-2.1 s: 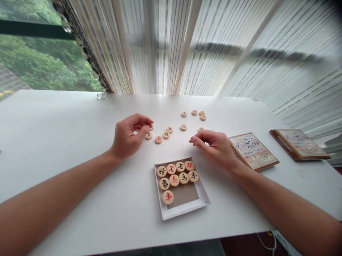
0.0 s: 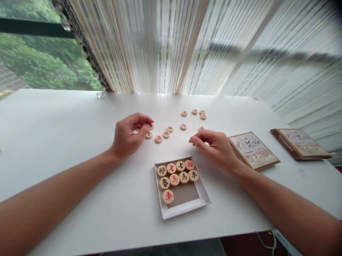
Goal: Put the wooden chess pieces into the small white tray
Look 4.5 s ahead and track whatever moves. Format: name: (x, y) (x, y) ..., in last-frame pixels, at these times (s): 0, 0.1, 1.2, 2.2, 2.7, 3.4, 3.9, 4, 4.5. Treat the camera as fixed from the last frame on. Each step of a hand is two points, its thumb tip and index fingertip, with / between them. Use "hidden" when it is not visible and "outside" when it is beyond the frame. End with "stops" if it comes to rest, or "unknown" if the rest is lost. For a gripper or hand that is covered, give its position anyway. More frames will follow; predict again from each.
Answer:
round wooden chess piece with black character: hidden hidden hidden (200, 139) (197, 140) (190, 138) (189, 138) stops
left hand: (148, 126)/(152, 124) (148, 126)/(152, 124) (149, 126)/(153, 124) (144, 121)/(148, 119) (146, 123)/(149, 120) (143, 119)/(145, 114) (145, 121)/(146, 117) stops
right hand: (191, 138)/(193, 145) (191, 138)/(193, 145) (192, 138)/(192, 145) (203, 127)/(200, 130) (194, 140)/(193, 137) (189, 139)/(191, 136) (190, 137)/(190, 135) (190, 139)/(188, 136) (189, 144)/(185, 139)

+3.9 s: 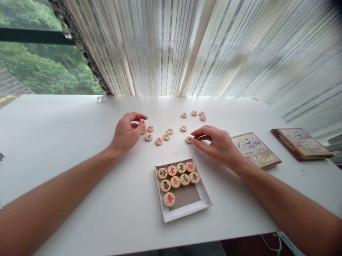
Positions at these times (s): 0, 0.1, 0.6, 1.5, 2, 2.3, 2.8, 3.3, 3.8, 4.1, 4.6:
round wooden chess piece with red 炮 character: (143, 122) (143, 122) (143, 122) (143, 122) (143, 122) (143, 122) (143, 122) (143, 123) (144, 125) (147, 117) (175, 145)
left hand: (145, 124)/(146, 120) (145, 124)/(147, 120) (144, 126)/(147, 121) (144, 126)/(147, 122) (146, 128)/(149, 124) (142, 123)/(145, 117) (145, 126)/(148, 121) (143, 125)/(145, 113) (145, 126)/(148, 118) (150, 119)/(149, 115) (180, 147)/(175, 143)
right hand: (190, 139)/(190, 137) (190, 141)/(188, 138) (189, 146)/(185, 141) (189, 144)/(184, 141) (190, 141)/(186, 139) (190, 142)/(187, 139) (189, 142)/(186, 141) (189, 142)/(185, 141) (188, 142)/(186, 141) (190, 141)/(187, 139) (184, 151)/(181, 150)

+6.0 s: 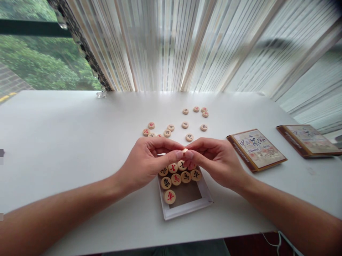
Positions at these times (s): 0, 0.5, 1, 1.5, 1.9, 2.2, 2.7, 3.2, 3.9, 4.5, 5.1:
round wooden chess piece with red 炮 character: (185, 152) (186, 152) (185, 150) (190, 155) (188, 154) (191, 156) (188, 156) (186, 152) stops
left hand: (190, 157)/(188, 151) (191, 158)/(189, 151) (189, 154)/(190, 141) (191, 163)/(196, 151) (191, 161)/(195, 147) (189, 164)/(196, 152) (191, 164)/(194, 151) (190, 162)/(188, 144) (189, 165)/(191, 145) (188, 162)/(188, 147) (190, 163)/(191, 147)
right hand: (181, 163)/(182, 154) (182, 161)/(182, 154) (185, 156)/(182, 148) (183, 168)/(187, 155) (186, 158)/(186, 156) (183, 168)/(190, 159) (184, 163)/(186, 159) (183, 167)/(187, 148) (186, 164)/(187, 148) stops

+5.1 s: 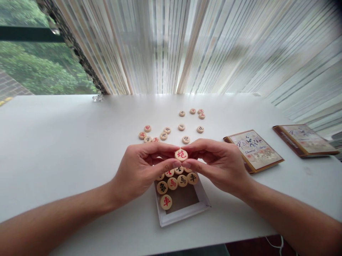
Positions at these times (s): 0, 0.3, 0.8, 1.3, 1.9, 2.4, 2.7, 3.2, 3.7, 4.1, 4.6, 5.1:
round wooden chess piece with red 炮 character: (181, 155) (181, 156) (185, 166) (183, 162) (184, 166) (182, 162) (182, 170) (182, 197) (180, 199) (179, 198) (177, 198) (176, 198)
left hand: (185, 168)/(186, 151) (185, 166)/(186, 153) (183, 172)/(193, 162) (185, 169)/(189, 158) (187, 173)/(193, 160) (177, 167)/(183, 168) (162, 162)/(176, 162) (156, 153)/(168, 154) (157, 152)/(168, 155) (159, 153)/(169, 156) (150, 135)/(156, 133) (136, 123)/(141, 123)
right hand: (180, 166)/(180, 153) (180, 162)/(183, 165) (174, 178)/(185, 172) (180, 181)/(188, 169) (180, 173)/(190, 172) (179, 176)/(178, 166) (181, 177)/(181, 173) (179, 204)/(181, 199) (176, 204)/(179, 206) (176, 206)/(176, 204) (178, 194)/(179, 199) (188, 143)/(187, 148)

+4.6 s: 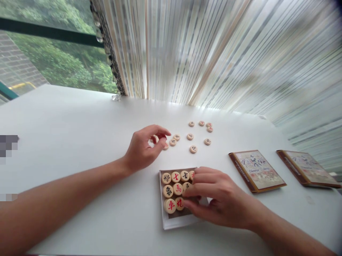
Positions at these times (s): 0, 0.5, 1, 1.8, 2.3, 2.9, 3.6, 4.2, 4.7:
round wooden chess piece with red 炮 character: (159, 133) (159, 133) (158, 133) (168, 131) (189, 159) (196, 161) (198, 165) (196, 162) (199, 167)
left hand: (164, 138)/(170, 137) (150, 125)/(154, 126) (160, 133)/(159, 130) (172, 135)/(169, 130) (191, 164)/(194, 157) (196, 169)/(200, 157) (199, 169)/(205, 161) (201, 172)/(206, 158) (198, 176)/(205, 163)
right hand: (185, 198)/(185, 204) (197, 152)/(195, 156) (196, 151)/(193, 153) (196, 151)/(193, 153) (189, 160)/(186, 163) (197, 158)/(195, 168) (196, 165)/(199, 172) (194, 168)/(193, 164) (190, 180)/(196, 169)

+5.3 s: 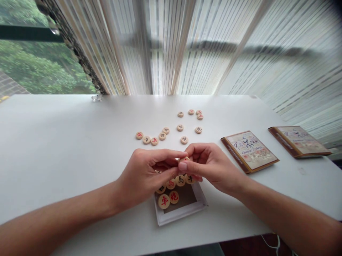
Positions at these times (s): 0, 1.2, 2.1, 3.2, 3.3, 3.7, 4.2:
round wooden chess piece with red 炮 character: (184, 161) (182, 158) (182, 156) (183, 159) (183, 159) (186, 160) (180, 155)
left hand: (184, 170)/(192, 156) (185, 162)/(188, 152) (189, 166)/(189, 149) (187, 169)/(188, 155) (187, 168)/(189, 156) (185, 169)/(191, 159) (185, 165)/(183, 150)
right hand: (176, 174)/(185, 165) (180, 174)/(180, 161) (179, 166)/(176, 153) (180, 170)/(181, 160) (180, 171)/(181, 160) (177, 173)/(184, 166) (179, 168)/(182, 153)

